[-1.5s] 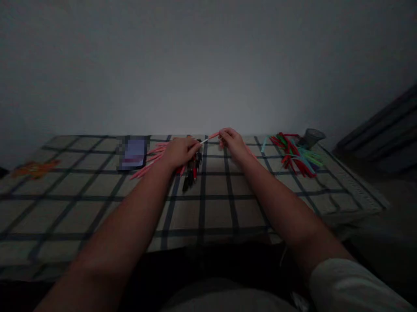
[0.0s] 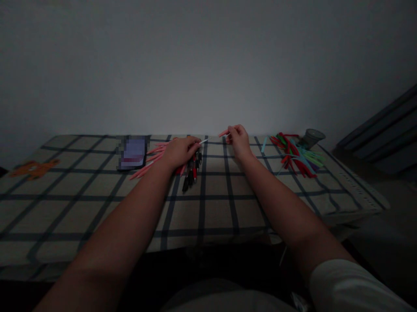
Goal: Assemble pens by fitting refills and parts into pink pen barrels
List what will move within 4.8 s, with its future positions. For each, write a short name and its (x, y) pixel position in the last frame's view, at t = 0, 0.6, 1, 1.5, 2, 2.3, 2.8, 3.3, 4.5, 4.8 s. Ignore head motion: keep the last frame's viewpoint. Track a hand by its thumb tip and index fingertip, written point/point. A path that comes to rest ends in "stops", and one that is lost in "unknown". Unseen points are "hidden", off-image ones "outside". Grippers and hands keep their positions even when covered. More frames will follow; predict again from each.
pink pen upper barrel: (224, 133) (217, 141) (217, 140) (220, 140) (221, 145) hidden hidden hidden hidden hidden
right hand: (227, 123)/(231, 132) (216, 147)/(215, 146) (216, 145)/(214, 144) (220, 145)/(219, 138) (219, 145)/(222, 146) (219, 144)/(223, 147) (214, 140)/(211, 139) (210, 141)/(210, 141) (219, 138)/(220, 139) (220, 143)/(219, 145)

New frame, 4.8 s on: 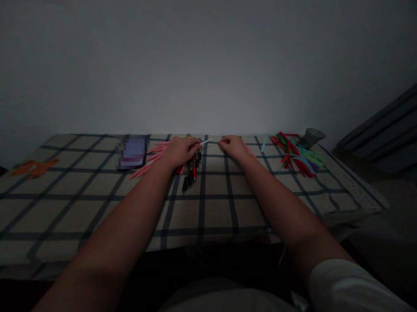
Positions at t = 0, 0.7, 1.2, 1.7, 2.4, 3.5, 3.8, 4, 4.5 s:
white pen refill: (204, 142) (205, 142) (204, 142) (204, 142) (203, 138) (208, 139) (209, 137) (209, 137) (212, 140)
right hand: (220, 143)/(219, 144) (220, 147)/(219, 147) (221, 148)/(222, 150) (221, 147)/(223, 150) (216, 135)/(214, 134) (212, 136)/(213, 139) (217, 130)/(219, 135) (216, 132)/(217, 136) (208, 144)/(205, 141)

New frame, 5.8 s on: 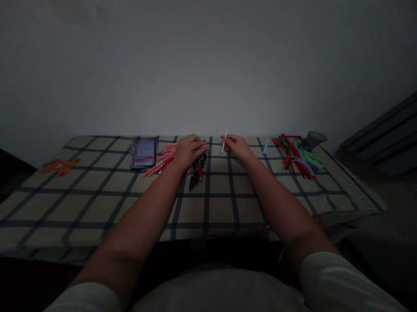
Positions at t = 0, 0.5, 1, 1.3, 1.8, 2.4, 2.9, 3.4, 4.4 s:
right hand: (221, 137)/(220, 141) (222, 151)/(219, 142) (222, 152)/(219, 145) (223, 151)/(221, 148) (213, 151)/(210, 148) (211, 153)/(209, 151) (223, 151)/(222, 151) (225, 152)/(222, 151) (221, 151)/(221, 153)

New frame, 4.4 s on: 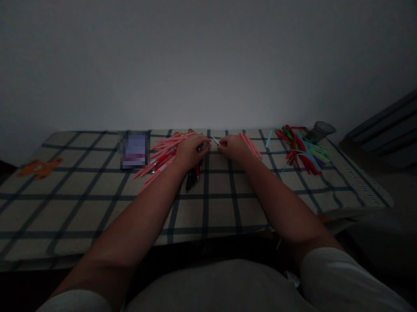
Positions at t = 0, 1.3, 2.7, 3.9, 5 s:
right hand: (220, 146)/(220, 148) (222, 126)/(223, 131) (213, 133)/(213, 140) stops

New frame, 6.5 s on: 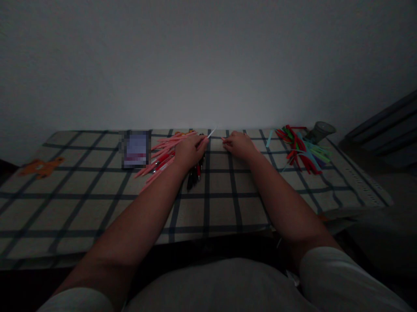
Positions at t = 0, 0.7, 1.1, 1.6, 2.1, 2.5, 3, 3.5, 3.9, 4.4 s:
right hand: (224, 144)/(223, 143) (223, 140)/(221, 141) (221, 131)/(219, 128) (223, 129)/(223, 126) (221, 128)/(222, 126) (221, 129)/(221, 127) (219, 131)/(220, 129) stops

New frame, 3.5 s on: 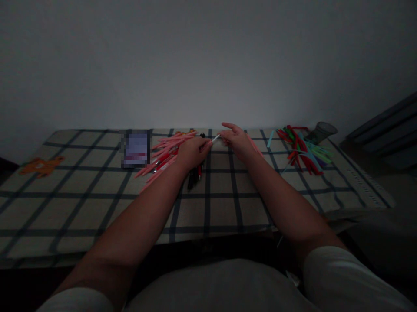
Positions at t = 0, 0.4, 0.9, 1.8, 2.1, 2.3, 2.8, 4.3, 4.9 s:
pink pen upper barrel: hidden hidden hidden (225, 139) (225, 138) (225, 134) (228, 131) (227, 127) (221, 132)
right hand: (219, 133)/(221, 125) (218, 134)/(220, 126) (218, 133)/(219, 126) (224, 139)/(224, 141) (226, 141)/(223, 139) (227, 139)/(223, 130) (226, 131)/(225, 129) (225, 125)/(228, 128) (220, 132)/(223, 133)

